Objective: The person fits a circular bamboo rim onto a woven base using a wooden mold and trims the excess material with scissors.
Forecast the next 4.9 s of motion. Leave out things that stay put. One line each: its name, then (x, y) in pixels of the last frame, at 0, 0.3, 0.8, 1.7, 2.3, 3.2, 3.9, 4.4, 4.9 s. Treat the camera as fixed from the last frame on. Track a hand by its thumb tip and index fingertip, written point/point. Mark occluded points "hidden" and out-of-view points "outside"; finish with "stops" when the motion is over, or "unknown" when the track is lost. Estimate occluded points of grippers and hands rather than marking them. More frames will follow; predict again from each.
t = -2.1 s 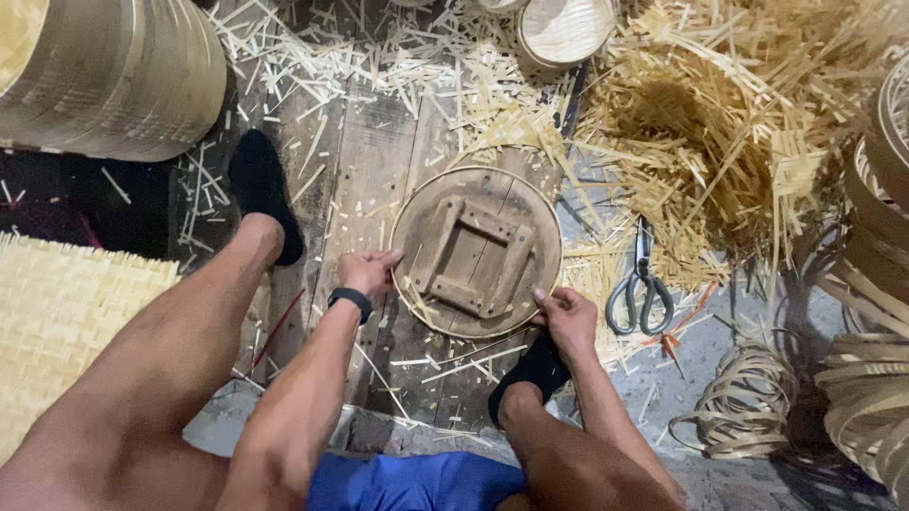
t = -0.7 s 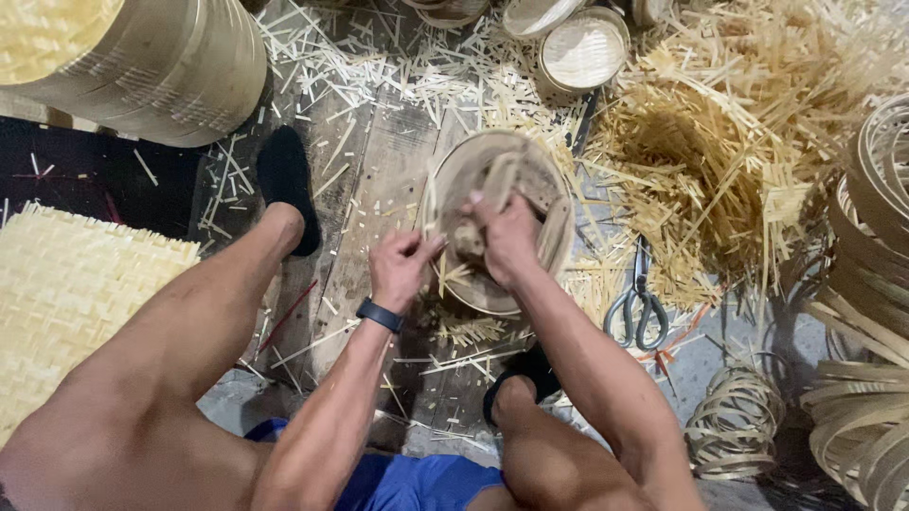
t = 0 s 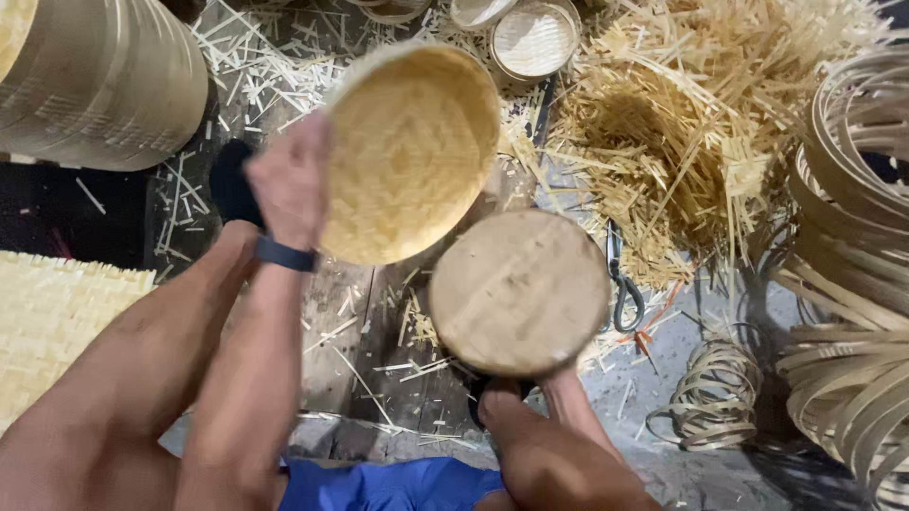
round wooden mold: (520, 292) (434, 209) stops
round woven bamboo tray: (406, 153) (418, 195) (439, 223) (436, 228) (440, 241) (441, 233) (434, 228) outside outside
large metal scissors: (618, 281) (618, 281) (618, 281) (601, 286) (566, 251) (560, 249) (605, 252) (613, 260) (613, 260)
left hand: (318, 119)/(313, 129) (325, 116)/(332, 139) (454, 221)/(447, 200) (382, 325)/(416, 315) (360, 329)/(404, 324) (351, 315)/(397, 315) (343, 311)/(380, 304) outside (15, 108)/outside
right hand: (557, 290)/(527, 269) (525, 289)/(496, 273) (516, 310)/(517, 320) (596, 323)/(624, 307) (564, 269)/(585, 256) (557, 261)/(576, 266) (580, 254)/(595, 264) (561, 302)/(575, 289) (539, 305)/(542, 296)

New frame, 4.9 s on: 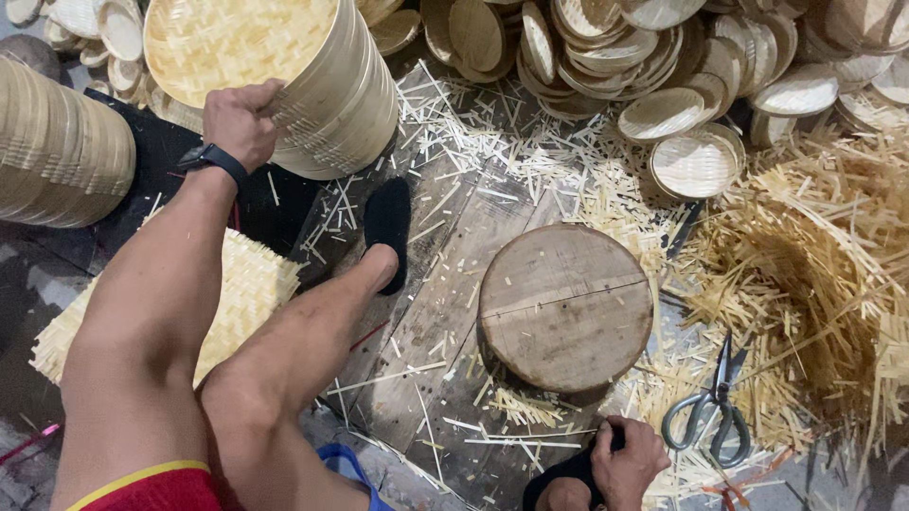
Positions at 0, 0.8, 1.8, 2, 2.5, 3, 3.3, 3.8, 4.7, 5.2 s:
round woven bamboo tray: (241, 31) (259, 87) (259, 87) (259, 87) hidden hidden hidden hidden hidden hidden
square woven bamboo mat: (213, 301) (154, 323) (538, 322) (556, 320) (559, 317) (607, 341) (561, 303) (567, 321) (566, 337) (566, 337)
left hand: (278, 124)/(281, 84) (263, 342)/(221, 300) (495, 414)/(512, 388) (493, 363)/(494, 336) (471, 299)/(460, 291) (551, 392)/(554, 388) (484, 295)/(481, 282) (485, 293)/(465, 290) (479, 279)/(447, 234) (556, 266)/(533, 220)
right hand: (606, 429)/(612, 420) (610, 426)/(617, 423) (636, 386)/(622, 379) (620, 388)/(632, 386) (552, 369)/(580, 336) (537, 369)/(556, 332) (535, 364)/(560, 327) (635, 403)/(675, 380) outside unknown

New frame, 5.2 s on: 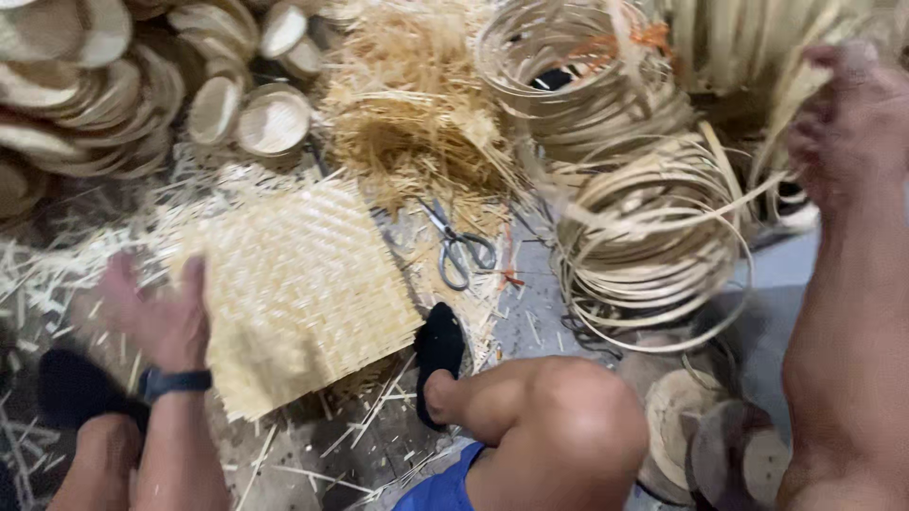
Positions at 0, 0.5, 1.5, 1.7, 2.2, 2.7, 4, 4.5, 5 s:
thin bamboo rim hoop: (831, 106) (390, 236) (300, 227) (294, 248) (297, 306) (271, 268) (291, 299) (297, 300) (295, 306)
left hand: (203, 267)/(140, 257) (240, 228)/(270, 249) (153, 295)/(189, 295) (145, 303)/(176, 322) (155, 274)/(167, 304) (135, 319)/(174, 317) (204, 339)/(196, 334) (213, 343)/(203, 338) (208, 351)/(204, 351)
right hand: (837, 55)/(805, 69) (486, 132)/(477, 170) (388, 135)/(384, 170) (383, 152)/(394, 190) (366, 197)/(380, 226) (365, 203)/(361, 222) (363, 264)/(364, 254) (369, 265)/(371, 257) (367, 269)/(369, 260)

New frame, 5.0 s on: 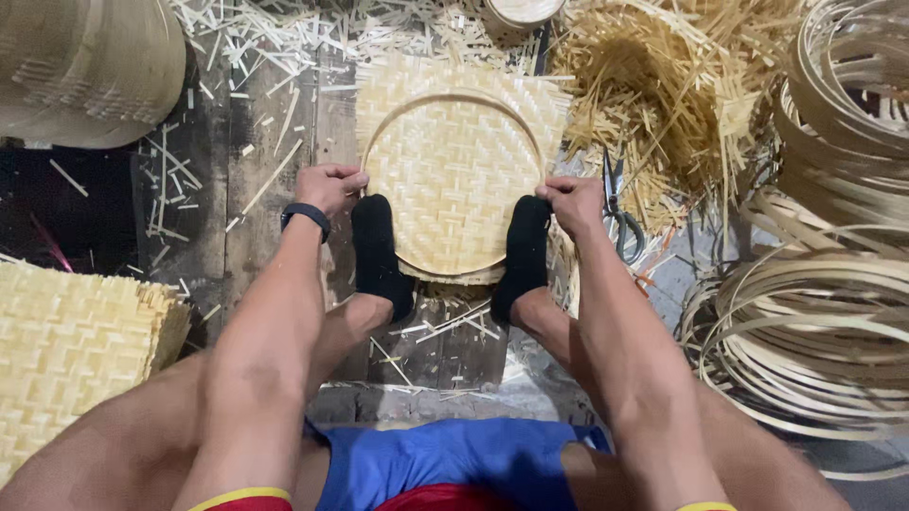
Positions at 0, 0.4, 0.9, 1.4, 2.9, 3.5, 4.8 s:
large metal scissors: (616, 213) (616, 213) (616, 213) (616, 213) (616, 213) (616, 213) (600, 223)
square woven bamboo mat: (457, 173) (459, 160) (457, 161) (455, 167) (451, 176) (452, 154) (444, 203)
thin bamboo rim hoop: (453, 183) (459, 174) (457, 173) (452, 177) (451, 184) (451, 160) (444, 203)
left hand: (365, 179)/(361, 176) (453, 93)/(451, 69) (465, 78)/(462, 81) (461, 80)/(443, 102) (396, 97)/(393, 116) (325, 130)/(320, 150) (499, 177)/(430, 139)
right hand: (541, 190)/(547, 182) (409, 262)/(416, 205) (474, 119)/(483, 90) (514, 87)/(521, 90) (520, 107)/(526, 117) (623, 177)/(629, 188) (586, 255)/(617, 238)

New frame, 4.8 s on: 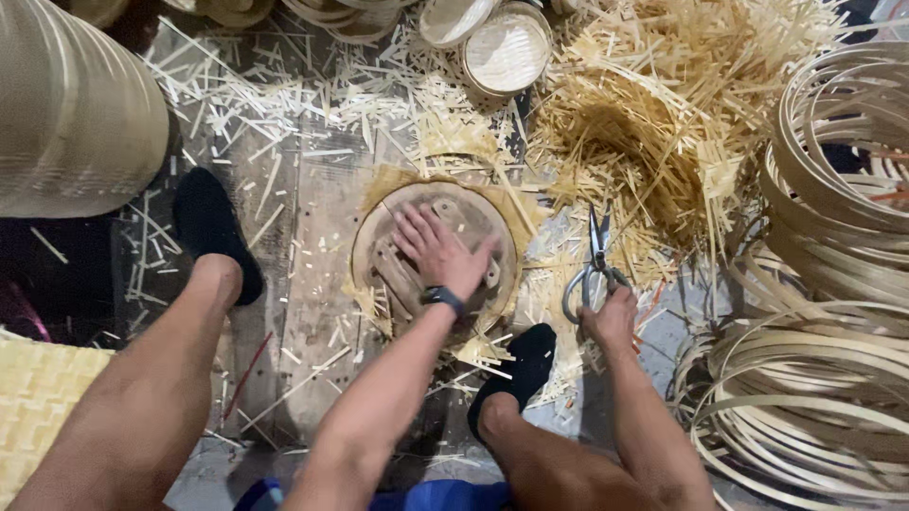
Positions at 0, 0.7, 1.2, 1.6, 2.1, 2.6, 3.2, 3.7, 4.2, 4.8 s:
large metal scissors: (596, 270) (549, 274) (543, 269) (545, 271) (544, 262) (542, 259) (520, 234) (515, 241) (519, 237) (542, 256)
left hand: (485, 240)/(415, 205) (476, 290)/(481, 230) (469, 303)/(488, 247) (457, 319)/(494, 268) (491, 296)/(453, 246) (473, 324)/(465, 264) (449, 337)/(462, 274) (422, 329)/(459, 290) (482, 292)/(459, 231) (456, 320)/(480, 258)
right hand: (583, 304)/(614, 287) (543, 291)/(563, 270) (537, 278)/(563, 264) (548, 284)/(566, 273) (545, 282)/(568, 263) (543, 272)/(565, 256) (534, 257)/(554, 242) (532, 261)/(556, 248) (538, 268)/(555, 262) (547, 277)/(566, 267)

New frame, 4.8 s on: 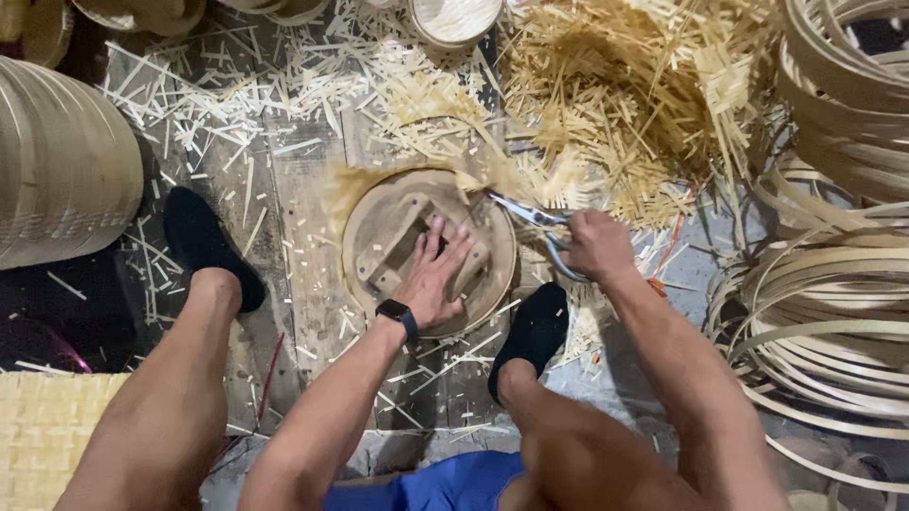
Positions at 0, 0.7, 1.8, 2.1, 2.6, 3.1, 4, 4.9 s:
round wooden mold: (429, 253) (425, 254) (430, 251) (431, 256) (429, 260) (429, 261) (434, 262) (438, 271)
large metal scissors: (543, 220) (509, 211) (510, 208) (542, 220) (529, 213) (525, 214) (607, 284) (607, 214)
square woven bamboo mat: (426, 250) (424, 251) (430, 250) (431, 256) (429, 260) (429, 261) (434, 262) (438, 271)
thin bamboo rim hoop: (429, 253) (425, 254) (430, 253) (431, 256) (429, 261) (429, 261) (434, 262) (437, 270)
left hand: (461, 302)/(471, 235) (440, 310)/(469, 262) (466, 299)/(452, 241) (449, 319)/(460, 251) (427, 326)/(463, 261) (416, 324)/(454, 284) (423, 317)/(464, 283) (483, 195)/(476, 192)
right hand: (552, 241)/(572, 226) (520, 227)/(557, 211) (540, 214)/(550, 199) (551, 228)/(567, 210) (545, 232)/(555, 209) (533, 232)/(563, 217) (603, 293)/(612, 293) (515, 257)/(519, 260)

